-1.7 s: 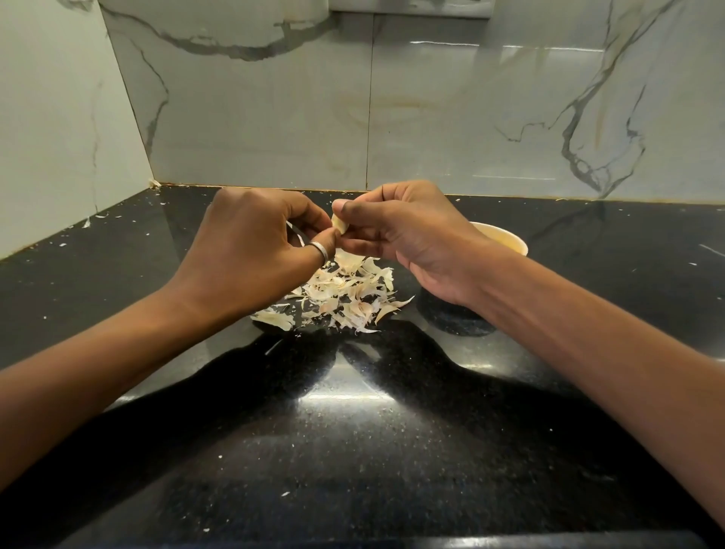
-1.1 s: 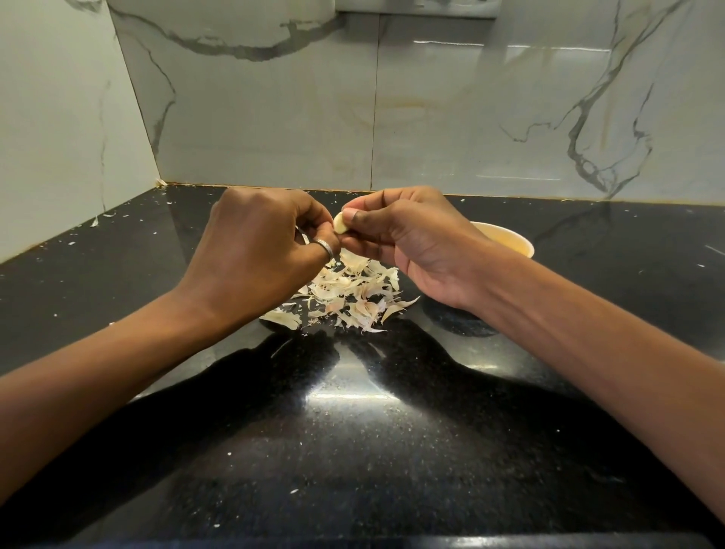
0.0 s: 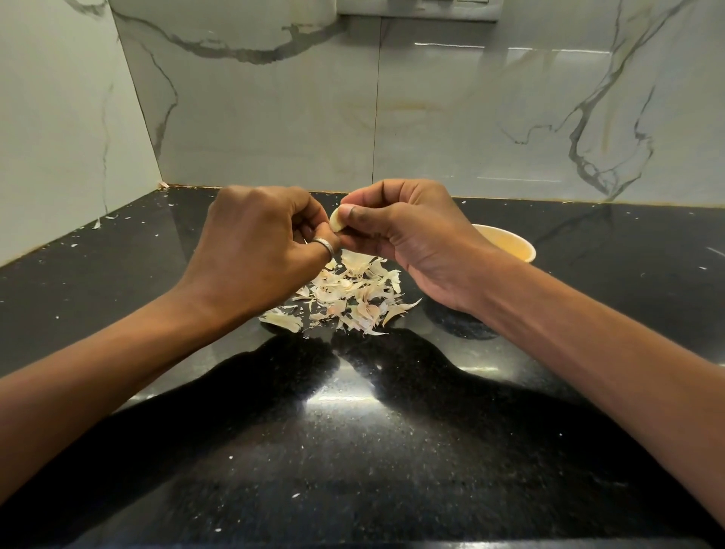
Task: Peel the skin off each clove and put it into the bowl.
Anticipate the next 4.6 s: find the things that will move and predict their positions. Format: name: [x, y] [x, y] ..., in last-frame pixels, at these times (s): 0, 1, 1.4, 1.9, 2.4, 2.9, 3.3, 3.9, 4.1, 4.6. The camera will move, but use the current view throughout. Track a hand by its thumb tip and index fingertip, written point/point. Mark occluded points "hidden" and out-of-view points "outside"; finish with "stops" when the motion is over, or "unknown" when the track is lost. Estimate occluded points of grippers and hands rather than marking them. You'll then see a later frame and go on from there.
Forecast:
pale yellow garlic clove: [338, 218] [334, 224] [337, 226] [342, 216] [348, 212] [341, 211] [337, 202] [338, 197] [342, 206] [347, 223]
left hand: [332, 224]/[327, 229] [340, 214]/[331, 222] [332, 221]/[333, 228] [326, 217]/[314, 220] [342, 216]/[346, 192] [335, 212]/[343, 194] [335, 211]/[338, 184] [338, 212]/[345, 197] [343, 216]/[351, 201] [343, 228]/[351, 215]
right hand: [345, 220]/[343, 217] [340, 222]/[343, 215] [342, 222]/[342, 217] [350, 216]/[333, 209] [358, 223]/[336, 208] [354, 224]/[333, 212] [353, 216]/[344, 205] [350, 210]/[353, 197] [351, 207]/[354, 199] [353, 228]/[355, 222]

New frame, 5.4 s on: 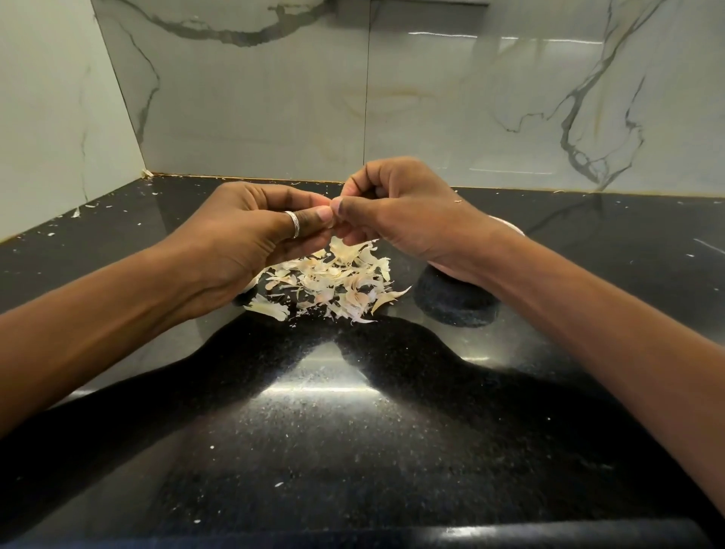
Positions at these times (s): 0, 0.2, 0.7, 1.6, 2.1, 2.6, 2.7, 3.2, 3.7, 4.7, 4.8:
pale yellow garlic clove: [334, 211] [326, 204] [327, 203] [323, 206] [315, 193] [297, 179] [299, 179] [307, 184] [309, 190] [332, 207] [331, 203]
left hand: [328, 218]/[335, 209] [324, 207]/[328, 203] [324, 199]/[332, 201] [318, 201]/[335, 201] [313, 187]/[326, 185] [289, 166]/[295, 149] [288, 165]/[295, 149] [293, 176]/[305, 166] [297, 181]/[307, 173] [323, 205]/[321, 197] [323, 201]/[323, 195]
right hand: [334, 210]/[341, 214] [337, 221]/[340, 222] [336, 209]/[338, 199] [336, 209]/[341, 211] [329, 222]/[336, 231] [325, 231]/[333, 240] [329, 229]/[332, 240] [341, 226]/[338, 225] [348, 207]/[338, 219] [331, 221]/[328, 207] [335, 219]/[330, 203]

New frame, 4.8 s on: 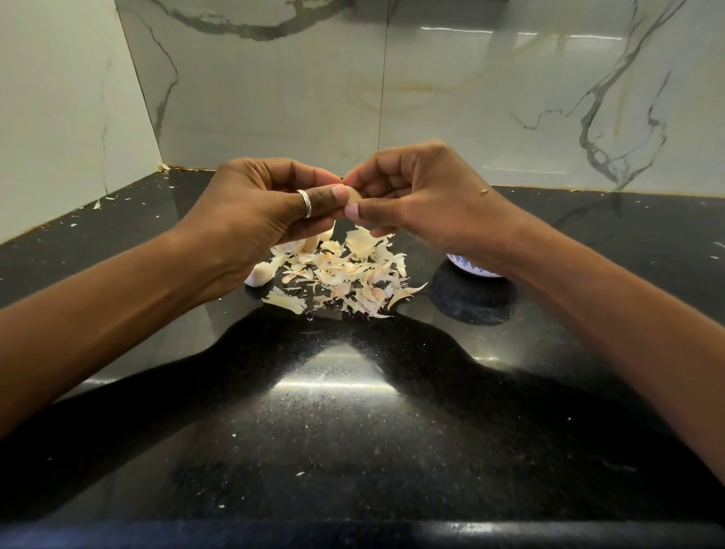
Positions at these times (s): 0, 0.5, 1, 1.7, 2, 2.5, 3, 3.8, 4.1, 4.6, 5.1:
pale yellow garlic clove: [350, 197] [355, 197] [418, 183] hidden hidden hidden hidden hidden hidden hidden hidden
garlic clove with pinkish-white skin: [261, 275] [261, 275] [261, 275] [261, 275] [258, 275] [259, 249] [302, 218] [332, 201] [330, 202] [333, 214] [334, 219]
left hand: [343, 195]/[342, 190] [336, 198]/[341, 190] [327, 185]/[320, 174] [318, 223]/[291, 215] [322, 275]/[271, 272] [280, 252]/[274, 251] [325, 202]/[317, 214] [343, 216]/[342, 190] [344, 220]/[334, 197] [337, 231]/[357, 226] [342, 228]/[351, 242]
right hand: [353, 213]/[348, 197] [357, 220]/[351, 197] [414, 192]/[409, 183] [494, 228]/[489, 228] [444, 172]/[470, 186] [408, 163]/[422, 179] [325, 241]/[331, 205] [352, 203]/[347, 201] [338, 206]/[339, 211] [341, 204]/[337, 209] [342, 208]/[340, 216]

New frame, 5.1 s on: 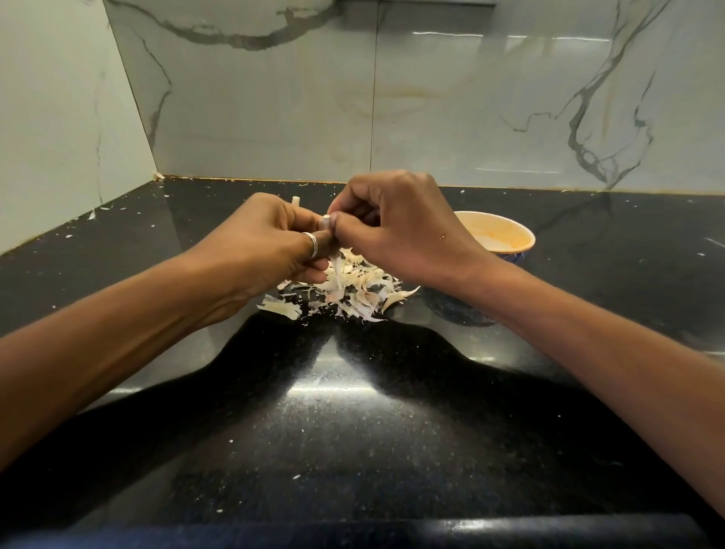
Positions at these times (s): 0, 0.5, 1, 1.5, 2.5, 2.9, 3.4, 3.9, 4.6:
left hand: [335, 234]/[344, 248] [339, 246]/[358, 262] [331, 248]/[349, 268] [326, 253]/[353, 262] [347, 232]/[354, 240] [345, 238]/[356, 247] [335, 241]/[351, 244] [342, 241]/[353, 240] [347, 242]/[357, 246]
right hand: [335, 214]/[333, 222] [345, 224]/[340, 233] [342, 226]/[333, 238] [338, 224]/[333, 235] [348, 218]/[336, 220] [343, 222]/[334, 230] [340, 220]/[331, 231] [347, 224]/[335, 235] [349, 225]/[343, 230]

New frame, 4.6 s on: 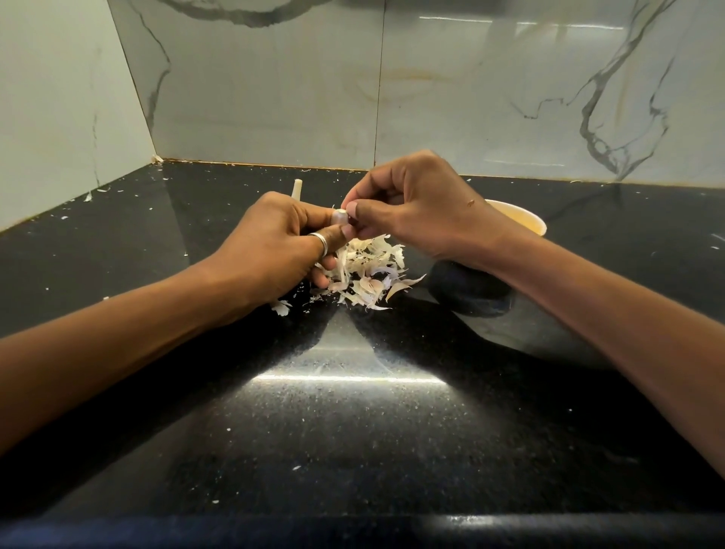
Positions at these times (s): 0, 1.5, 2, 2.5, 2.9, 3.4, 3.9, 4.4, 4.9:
garlic clove with pinkish-white skin: [340, 218] [346, 226] [339, 223] [342, 216] [345, 219] [344, 223] [346, 218] [336, 206] [339, 203]
left hand: [350, 227]/[361, 232] [355, 236]/[366, 250] [344, 230]/[360, 239] [350, 224]/[363, 233] [354, 229]/[370, 237] [349, 233]/[367, 229] [357, 228]/[374, 229] [348, 215]/[353, 210] [347, 209]/[359, 204]
right hand: [353, 209]/[347, 215] [360, 217]/[351, 228] [353, 214]/[341, 228] [356, 209]/[346, 219] [360, 213]/[349, 221] [357, 224]/[346, 224] [362, 216]/[350, 221] [339, 208]/[352, 204] [341, 199]/[351, 202]

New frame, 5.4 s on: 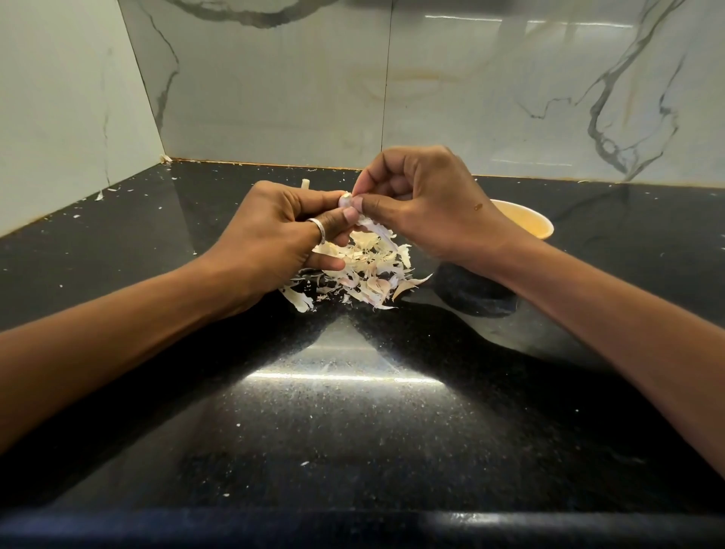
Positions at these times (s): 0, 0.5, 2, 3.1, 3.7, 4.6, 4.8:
left hand: [356, 214]/[364, 204] [360, 228]/[369, 216] [358, 221]/[363, 207] [353, 210]/[350, 198] [353, 211]/[347, 201] [358, 232]/[352, 213] [362, 230]/[354, 213]
right hand: [354, 206]/[359, 202] [365, 218]/[371, 214] [348, 215]/[366, 220] [346, 210]/[359, 205] [347, 213]/[359, 208] [351, 218]/[353, 225] [349, 212]/[352, 222]

